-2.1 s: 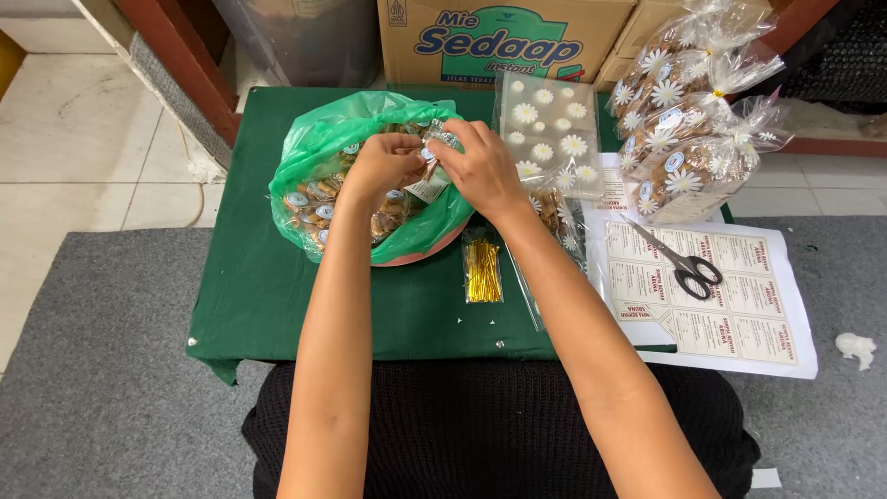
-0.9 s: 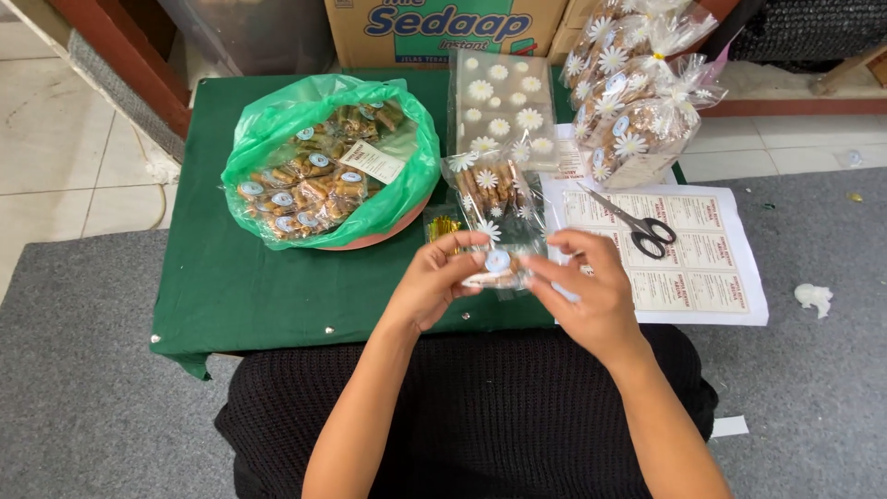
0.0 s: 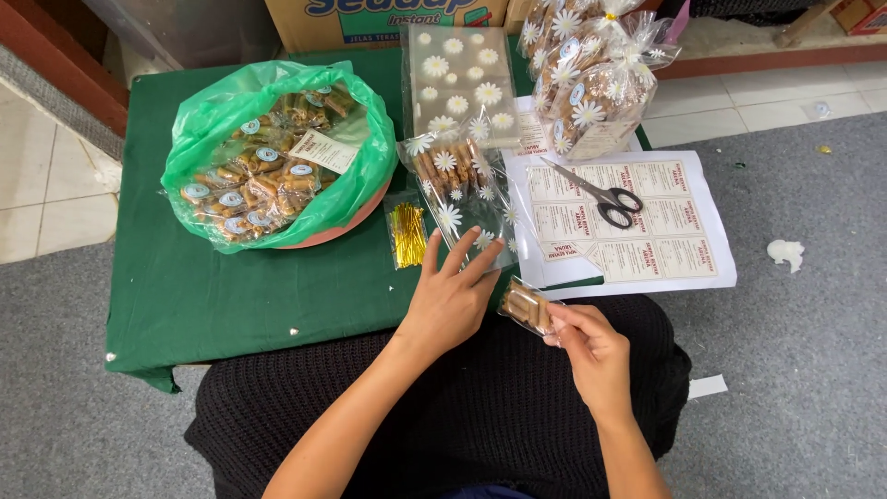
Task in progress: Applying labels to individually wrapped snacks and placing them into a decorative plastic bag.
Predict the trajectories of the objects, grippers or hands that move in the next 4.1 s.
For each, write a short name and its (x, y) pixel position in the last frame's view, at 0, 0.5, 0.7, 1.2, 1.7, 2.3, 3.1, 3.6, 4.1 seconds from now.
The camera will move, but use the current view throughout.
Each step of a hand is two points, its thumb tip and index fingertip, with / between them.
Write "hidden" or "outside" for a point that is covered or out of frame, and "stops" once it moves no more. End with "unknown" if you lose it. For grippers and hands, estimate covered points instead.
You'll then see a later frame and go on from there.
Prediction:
wrapped brown snack packet with blue sticker: (527, 308) (509, 229) (509, 219) (508, 203) (498, 187) (495, 181) hidden hidden hidden
clear daisy-print bag, partly filled: (462, 202) (466, 195) (467, 195) (466, 194) (464, 191) (462, 189) (463, 190) (466, 192) (495, 205)
left hand: (489, 284)/(492, 277) (521, 280)/(517, 247) (524, 279)/(518, 249) (520, 277)/(519, 247) (513, 270)/(517, 244) (512, 266)/(518, 243) (526, 267)/(523, 245) (538, 273)/(531, 247) (493, 158)/(496, 149)
right hand: (559, 323)/(549, 307) (502, 287)/(504, 252) (495, 281)/(508, 237) (484, 278)/(506, 222) (489, 266)/(497, 203) (490, 258)/(499, 211) (492, 236)/(498, 198) (499, 218)/(509, 189) (489, 217)/(490, 194)

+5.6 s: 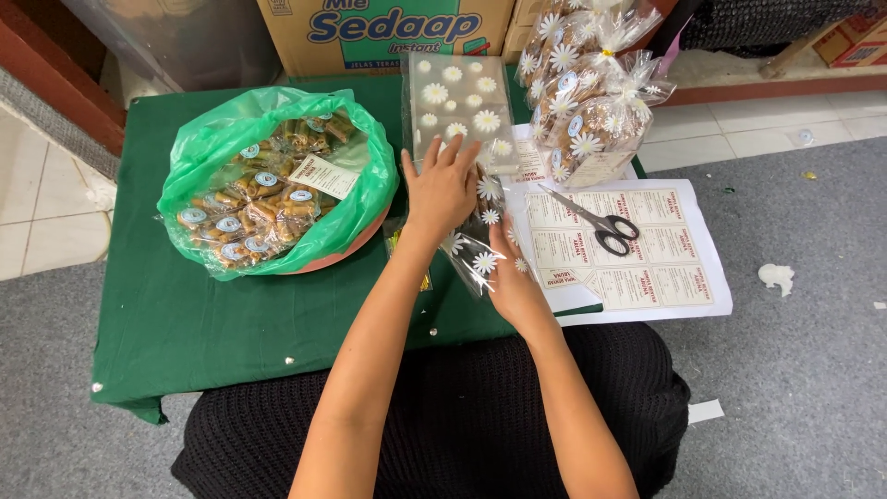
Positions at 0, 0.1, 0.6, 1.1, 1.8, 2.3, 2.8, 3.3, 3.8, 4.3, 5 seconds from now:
clear daisy-print bag, partly filled: (484, 229) (482, 231) (481, 232) (480, 230) (477, 227) (467, 223) stops
left hand: (471, 174)/(479, 145) (484, 182)/(493, 165) (481, 169)/(486, 151) (481, 141)/(483, 142) (474, 221)/(476, 194) (498, 288)/(504, 280) (496, 284)/(504, 274) (494, 285)/(503, 275) (497, 286)/(504, 278) stops
right hand: (496, 277)/(497, 227) (489, 277)/(498, 225) (496, 278)/(501, 230) (482, 267)/(496, 224) (473, 272)/(474, 238) (464, 252)/(467, 243) (455, 247)/(462, 233) (459, 257)/(458, 237) (453, 249)/(443, 220) (462, 246)/(471, 229) (454, 237)/(467, 218)

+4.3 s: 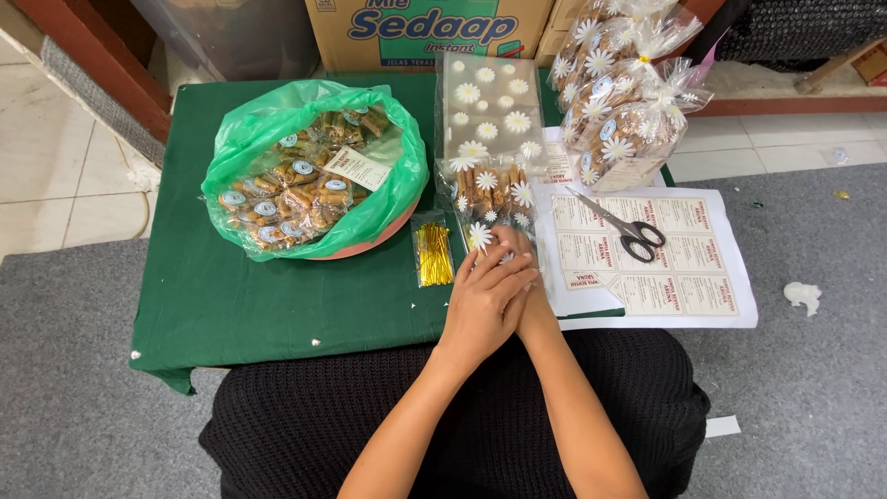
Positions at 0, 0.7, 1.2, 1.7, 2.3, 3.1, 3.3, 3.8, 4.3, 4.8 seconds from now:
clear daisy-print bag, partly filled: (493, 218) (494, 217) (493, 214) (495, 213) (495, 214) (513, 236) (515, 239) (508, 230) (500, 224) (498, 219)
left hand: (528, 285)/(538, 274) (528, 285)/(538, 276) (544, 281)/(552, 273) (541, 257)/(543, 227) (558, 267)/(566, 254) (529, 196)/(531, 171) (531, 196)/(532, 174) (477, 170)/(481, 147) (487, 200)/(493, 175) (437, 198)/(444, 174)
right hand: (486, 246)/(496, 229) (480, 236)/(493, 218) (491, 240)/(503, 218) (562, 290)/(574, 266) (506, 250)/(516, 220) (504, 269)/(527, 215) (519, 274)/(528, 220) (483, 278)/(491, 247) (482, 262)/(485, 243) (465, 314)/(477, 318)

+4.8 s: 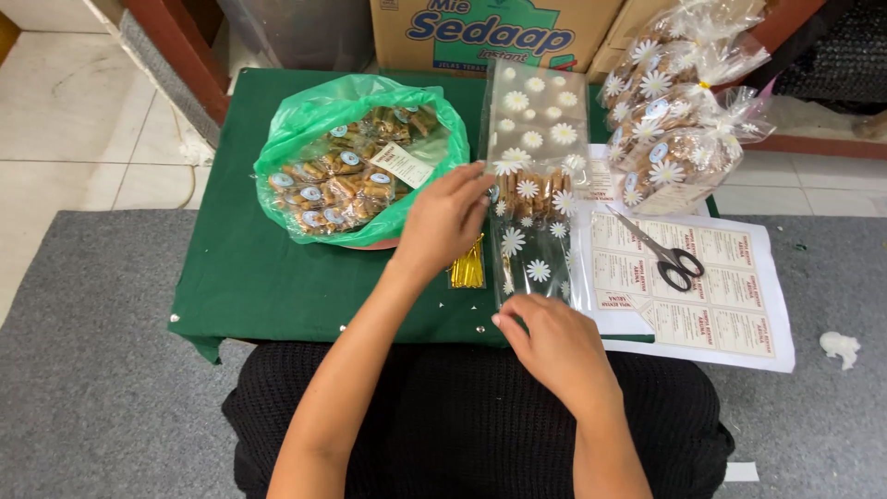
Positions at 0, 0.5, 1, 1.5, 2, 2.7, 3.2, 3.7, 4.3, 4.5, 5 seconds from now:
small cream printed label: (402, 164) (389, 152) (413, 157) (408, 155) hidden hidden (424, 163) stops
wrapped brown snack packet with blue sticker: hidden hidden hidden hidden hidden (391, 135) (405, 147) (463, 244) (499, 293) (501, 301) (485, 306)
left hand: (482, 200)/(492, 178) (383, 171)/(383, 153) (384, 178)/(383, 172) (411, 181)/(413, 188) (366, 141)/(375, 123) (371, 133)/(377, 120) (381, 136)/(379, 115) (457, 225)/(458, 206) (484, 275)/(483, 258) (479, 275)/(490, 271) (498, 295)/(500, 282)
right hand: (497, 319)/(508, 324) (405, 171)/(392, 166) (422, 170)/(422, 180) (427, 142)/(411, 134) (408, 159)/(394, 146) (417, 170)/(407, 151) (434, 171)/(424, 166) (473, 213)/(472, 203) (512, 266)/(509, 261) (510, 276)/(508, 271) (500, 287)/(498, 284)

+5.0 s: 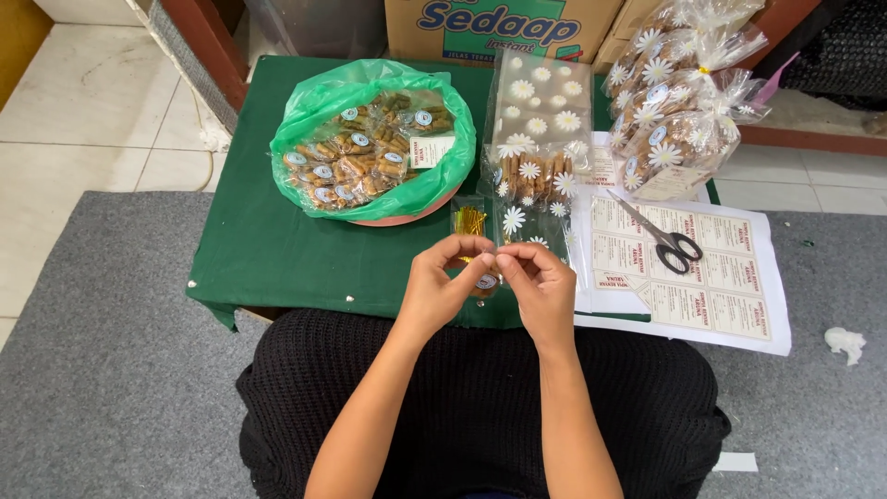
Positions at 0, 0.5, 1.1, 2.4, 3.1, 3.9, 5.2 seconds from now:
wrapped brown snack packet with blue sticker: (484, 277) (463, 247) (396, 161) stops
wrapped brown snack packet with blue sticker: hidden hidden hidden hidden (406, 128) (403, 117) (450, 126)
left hand: (495, 261)/(497, 250) (460, 238)/(461, 223) (375, 170)/(384, 169) (372, 118)/(377, 116) (393, 118)/(388, 117) (384, 125)/(387, 118) (439, 141)/(443, 126)
right hand: (497, 256)/(495, 253) (472, 235)/(474, 230) (416, 164)/(418, 159) (412, 114)/(412, 115) (407, 140)/(408, 130) (420, 113)/(419, 104) (485, 97)/(473, 117)

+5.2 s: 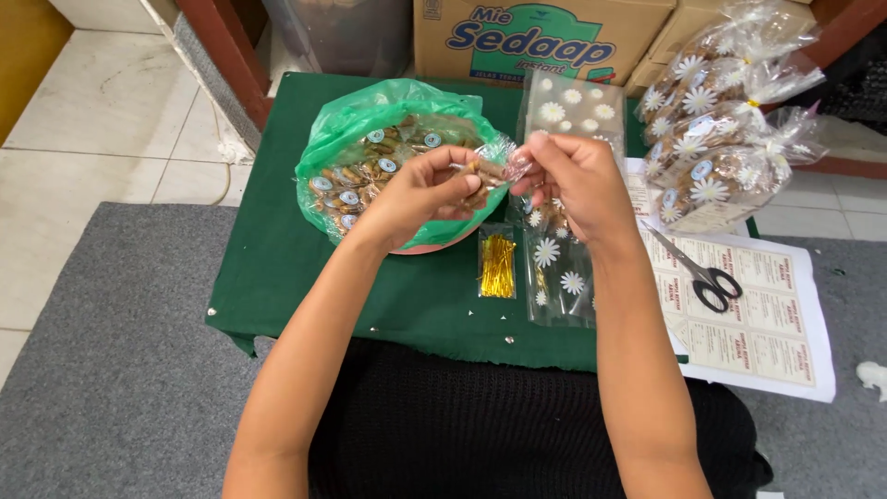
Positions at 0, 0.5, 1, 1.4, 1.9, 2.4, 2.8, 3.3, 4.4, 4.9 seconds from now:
wrapped brown snack packet with blue sticker: (491, 166) (539, 336) (587, 329) (598, 369) (581, 347) (558, 289) (549, 277) hidden hidden hidden
left hand: (479, 182)/(482, 165) (518, 324)/(534, 307) (576, 326)/(585, 313) (589, 360)/(592, 346) (551, 341)/(564, 313) (569, 349)/(571, 308) (566, 347)/(569, 306) (561, 344)/(565, 307) (560, 345)/(562, 309) (554, 349)/(567, 324)
right hand: (531, 139)/(516, 158) (567, 345)/(553, 335) (619, 363)/(608, 350) (631, 410)/(621, 380) (590, 398)/(595, 361) (552, 354)/(558, 312) (538, 339)/(536, 288) (547, 317)/(531, 279) (532, 326)/(525, 288) (541, 361)/(535, 315)

